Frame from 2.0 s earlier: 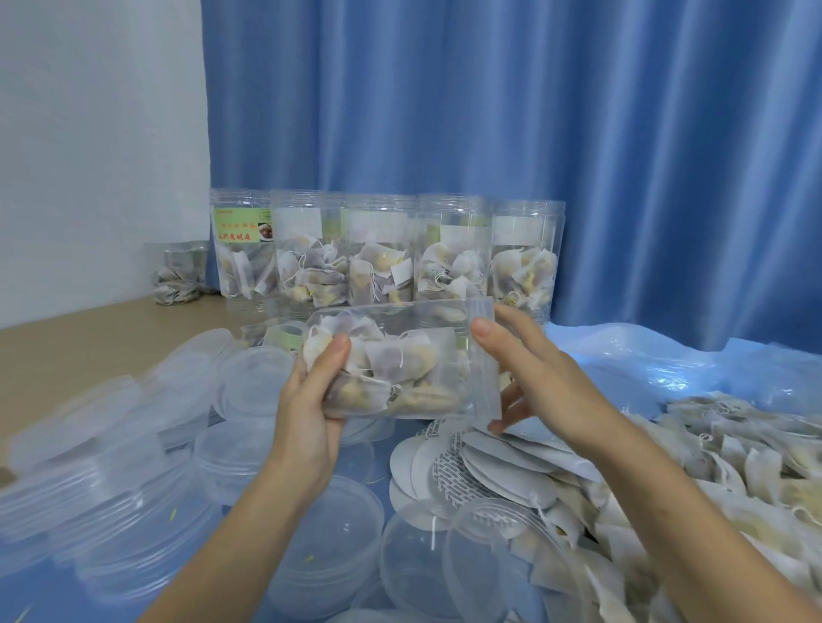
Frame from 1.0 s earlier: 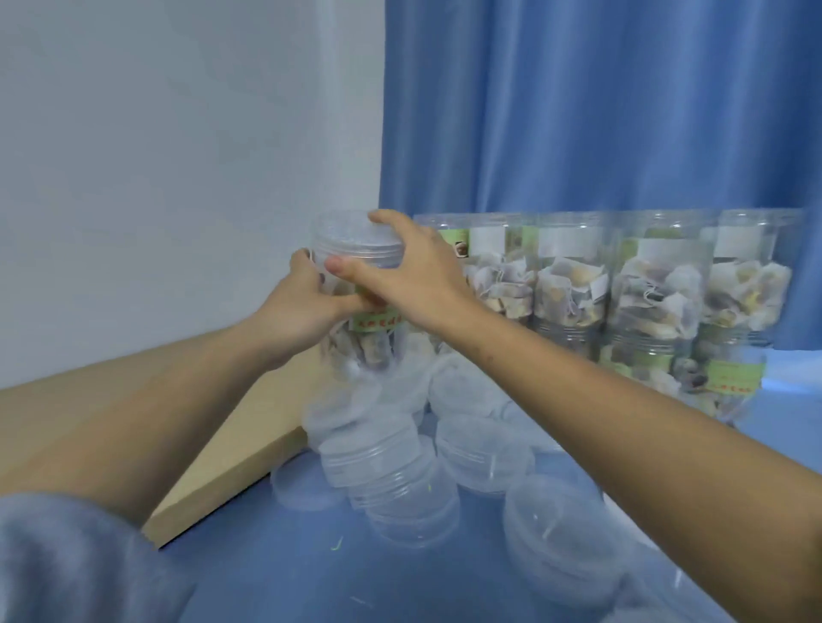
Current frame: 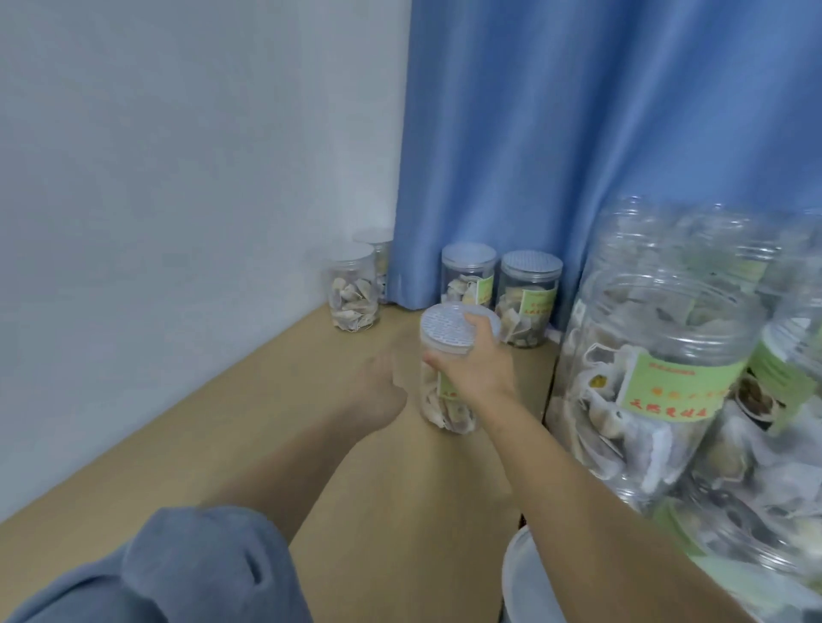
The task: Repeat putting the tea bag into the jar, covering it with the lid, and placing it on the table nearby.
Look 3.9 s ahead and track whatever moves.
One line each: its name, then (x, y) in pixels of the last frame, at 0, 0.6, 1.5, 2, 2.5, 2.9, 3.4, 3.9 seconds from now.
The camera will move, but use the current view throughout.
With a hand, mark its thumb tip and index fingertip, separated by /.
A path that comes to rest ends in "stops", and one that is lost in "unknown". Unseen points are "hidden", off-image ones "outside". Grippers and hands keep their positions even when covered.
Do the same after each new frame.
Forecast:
clear lidded jar of tea bags: (456, 367) (475, 315) (419, 277) (428, 282) (427, 280) (433, 278) stops
clear lidded jar of tea bags: (352, 288) (350, 284) (341, 272) (351, 265) stops
left hand: (397, 384)/(390, 347) (368, 307)/(355, 295) (330, 319)/(336, 300) (365, 315)/(354, 283) (370, 323)/(349, 286) (379, 333)/(342, 312) (407, 372)/(369, 331) outside
right hand: (425, 348)/(465, 310) (454, 297)/(529, 291) (394, 313)/(407, 293) (426, 313)/(435, 307) (405, 322)/(413, 300) (404, 354)/(429, 328) (419, 368)/(441, 322) outside

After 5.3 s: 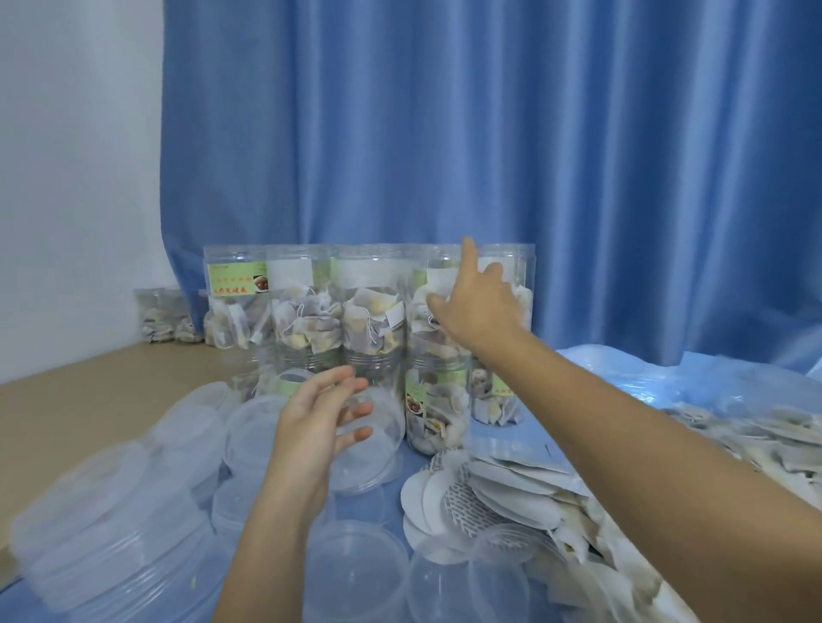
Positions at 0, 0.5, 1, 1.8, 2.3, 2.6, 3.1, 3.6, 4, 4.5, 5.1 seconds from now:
clear jar of tea bags: (439, 303) (446, 289) (547, 379) (542, 408) stops
clear plastic lid: hidden hidden hidden hidden hidden hidden hidden hidden (472, 446) (438, 405) (421, 433)
round white seal liner: hidden hidden hidden hidden hidden hidden hidden (522, 464) (515, 452) (499, 368) (426, 433)
left hand: (355, 381)/(356, 367) (386, 397)/(385, 379) (411, 417)/(409, 405) (497, 428)/(490, 445) (483, 420)/(485, 418) (470, 424)/(477, 420) (459, 424)/(471, 421) (489, 441)/(482, 448) (456, 429)/(465, 439) (407, 391)/(422, 391) (408, 394)/(433, 399)
right hand: (430, 288)/(465, 235) (451, 290)/(461, 251) (547, 385)/(548, 352) (535, 417)/(543, 373) (562, 469)/(557, 472) (562, 461)/(553, 471) (540, 320)/(536, 309) (537, 438)/(517, 433) (545, 463)/(527, 455) (523, 355)/(512, 355) (423, 432)/(426, 405)

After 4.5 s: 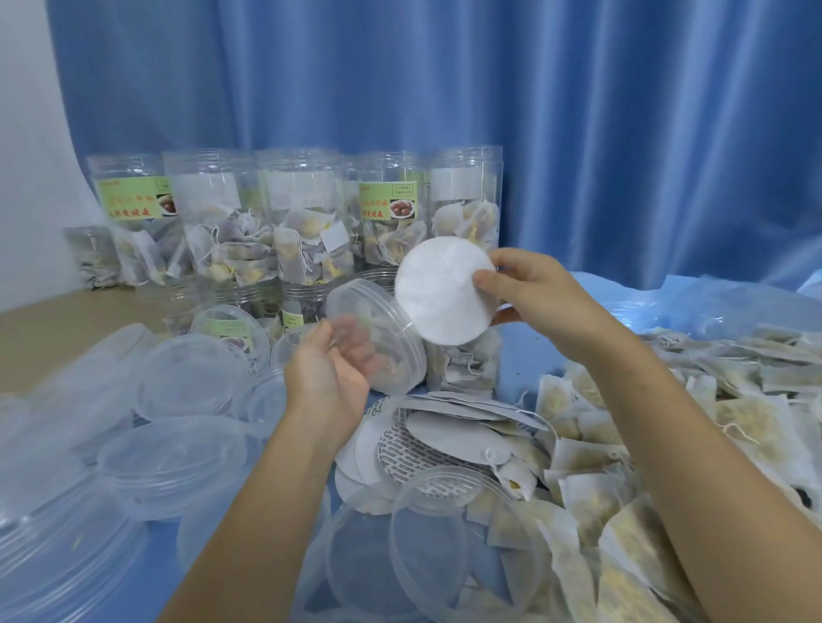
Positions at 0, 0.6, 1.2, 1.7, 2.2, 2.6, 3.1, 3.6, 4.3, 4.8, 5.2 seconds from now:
clear jar of tea bags: (464, 353) (464, 353) (464, 353) (464, 353) (446, 328) (480, 331) (402, 318) (394, 353) (405, 315) (373, 263) (160, 289)
clear plastic lid: (376, 337) (351, 368) (393, 332) (478, 263) (478, 285) (510, 302) (466, 291) (469, 338) (453, 273) (415, 204) (189, 202)
round white seal liner: (446, 290) (356, 367) (390, 328) (463, 255) (461, 277) (508, 297) (471, 285) (466, 338) (443, 259) (360, 148) outside
left hand: (342, 322)/(355, 320) (342, 325)/(367, 328) (373, 313)/(379, 302) (389, 328)/(401, 307) (403, 334)/(408, 321) (410, 342)/(410, 335) (361, 303)/(336, 297) (347, 313)/(350, 334) (324, 305)/(351, 314) (296, 288)/(323, 213) outside
right hand: (476, 274)/(463, 275) (345, 365)/(350, 334) (363, 395)/(367, 286) (432, 264)/(458, 236) (429, 308)/(439, 258) (468, 324)/(485, 259) (458, 287)/(450, 226) (471, 391)/(450, 291) (415, 302)/(437, 223) (338, 207)/(388, 126) outside/(48, 126)

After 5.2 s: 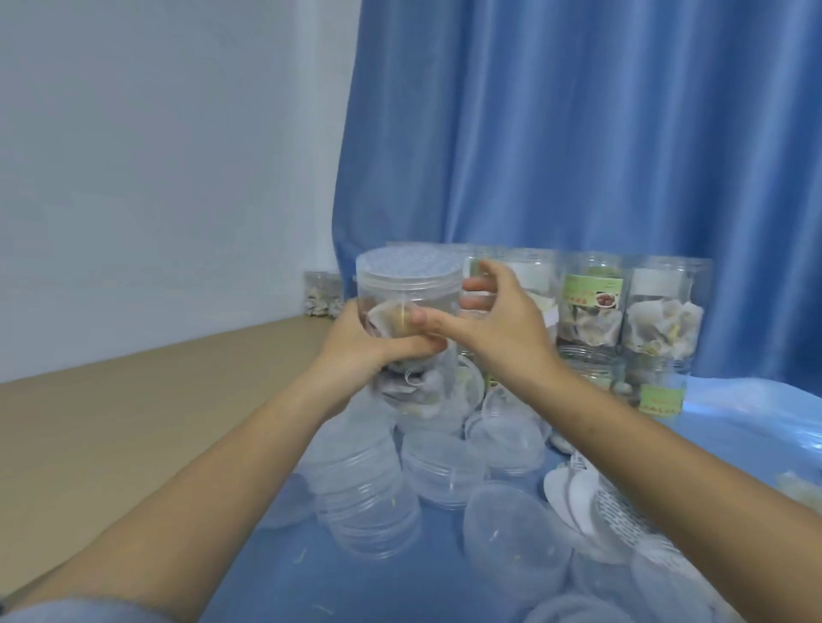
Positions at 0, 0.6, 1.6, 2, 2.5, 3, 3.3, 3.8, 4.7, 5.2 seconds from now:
clear jar of tea bags: (410, 334) (247, 392) (302, 298) stops
clear plastic lid: (410, 267) (258, 329) (302, 277) stops
round white seal liner: (410, 262) (197, 315) hidden hidden hidden hidden hidden hidden hidden hidden
white tea bag: hidden hidden hidden hidden hidden hidden hidden (653, 437) (661, 339) hidden
left hand: (443, 350)/(407, 311) (219, 379)/(209, 361) (323, 324)/(301, 274) (508, 328)/(505, 273) (633, 380)/(625, 354) (604, 424)/(611, 407) (603, 430)/(616, 415) (592, 421)/(601, 406) (559, 417)/(575, 406) (552, 446)/(532, 416)
right hand: (408, 310)/(465, 252) (166, 351)/(218, 326) (291, 302)/(294, 295) (476, 290)/(477, 283) (616, 377)/(607, 373) (677, 454)/(679, 454) (727, 492)/(758, 484) (668, 440)/(674, 418) (655, 340)/(670, 334) (613, 371)/(612, 353)

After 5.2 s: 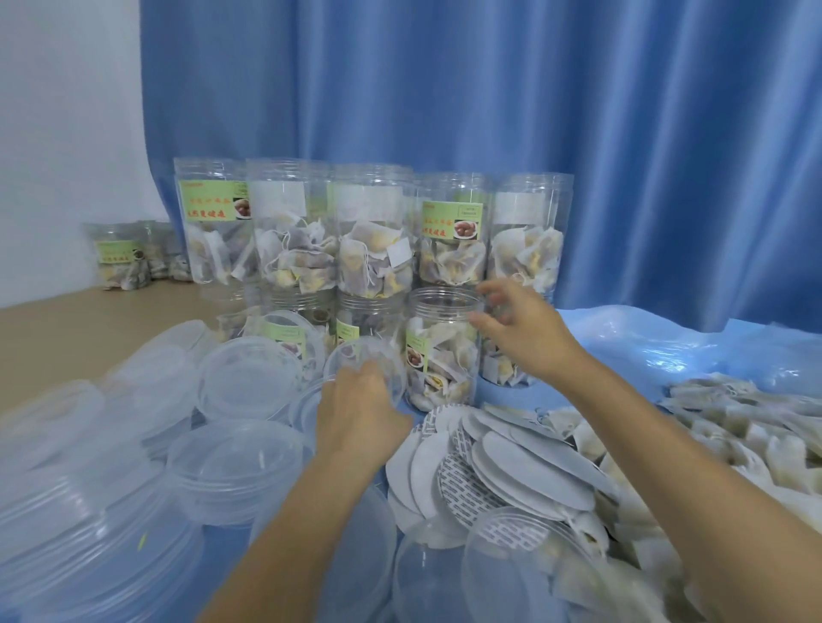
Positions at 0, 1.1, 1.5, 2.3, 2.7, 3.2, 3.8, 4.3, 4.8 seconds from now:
clear jar of tea bags with green label: (442, 348) (442, 348) (442, 348) (442, 348) (442, 348) (433, 353) (454, 357) (455, 332) (422, 327)
clear plastic lid: (365, 372) (399, 323) (434, 325) (456, 313) (460, 271) (442, 292) (473, 323) (518, 294) (492, 299)
round white seal liner: hidden (483, 308) (436, 325) (456, 313) (459, 269) (438, 289) (473, 323) (523, 293) (496, 298)
left hand: (400, 411)/(379, 378) (382, 284)/(389, 287) (406, 289)/(413, 270) (469, 332)/(473, 336) (385, 329)/(382, 330) (364, 327)/(362, 330) (394, 346)/(394, 344) (404, 320)/(376, 336) (376, 296)/(381, 310)
right hand: (466, 313)/(467, 291) (525, 280)/(513, 277) (481, 274)/(454, 290) (427, 359)/(458, 253) (434, 290)/(457, 233) (411, 302)/(436, 267) (443, 355)/(467, 281) (502, 301)/(516, 244) (492, 308)/(483, 253)

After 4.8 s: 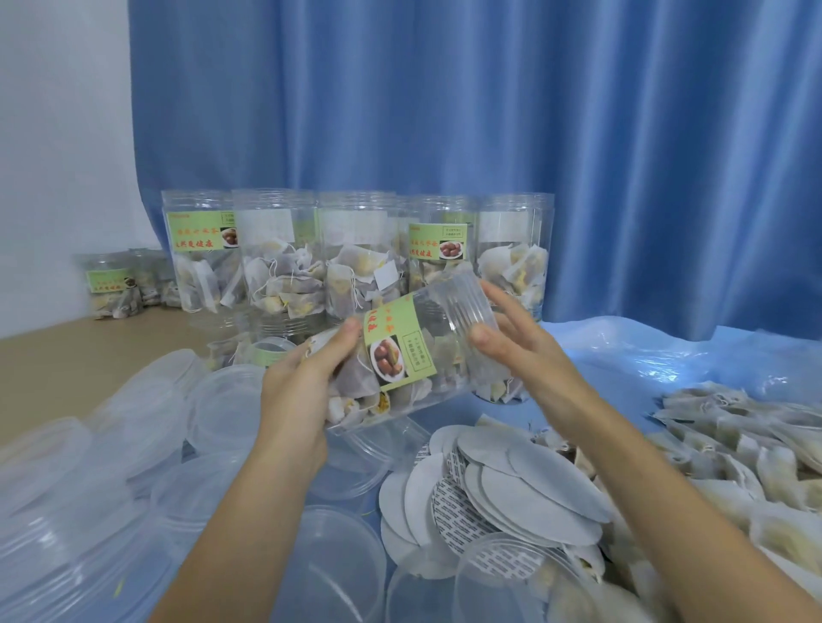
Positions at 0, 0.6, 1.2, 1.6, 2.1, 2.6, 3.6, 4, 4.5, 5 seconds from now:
clear jar of tea bags with green label: (405, 353) (395, 361) (411, 357) (391, 332) (245, 284) outside (170, 287) stops
clear plastic lid: (475, 321) (468, 353) (474, 340) (428, 274) (274, 223) outside (165, 257) stops
round white seal liner: (478, 321) (473, 355) (483, 345) (428, 270) (125, 191) outside hidden hidden hidden hidden
clear jar of tea bags with white label: (360, 254) (360, 254) (360, 254) (360, 254) (360, 254) (360, 254) (360, 254) (360, 254) (359, 254) (376, 245)
left hand: (361, 322)/(367, 334) (357, 321)/(358, 337) (359, 327)/(363, 339) (324, 316)/(363, 324) (199, 355)/(153, 256) outside outside (136, 329)/(150, 285) (356, 239)/(333, 255) (337, 278)/(322, 262)
right hand: (472, 333)/(465, 276) (468, 374)/(459, 291) (457, 366)/(462, 278) (395, 348)/(424, 233) (65, 306)/(150, 152) outside outside (114, 357)/(70, 271) (334, 263)/(379, 177) (360, 215)/(392, 186)

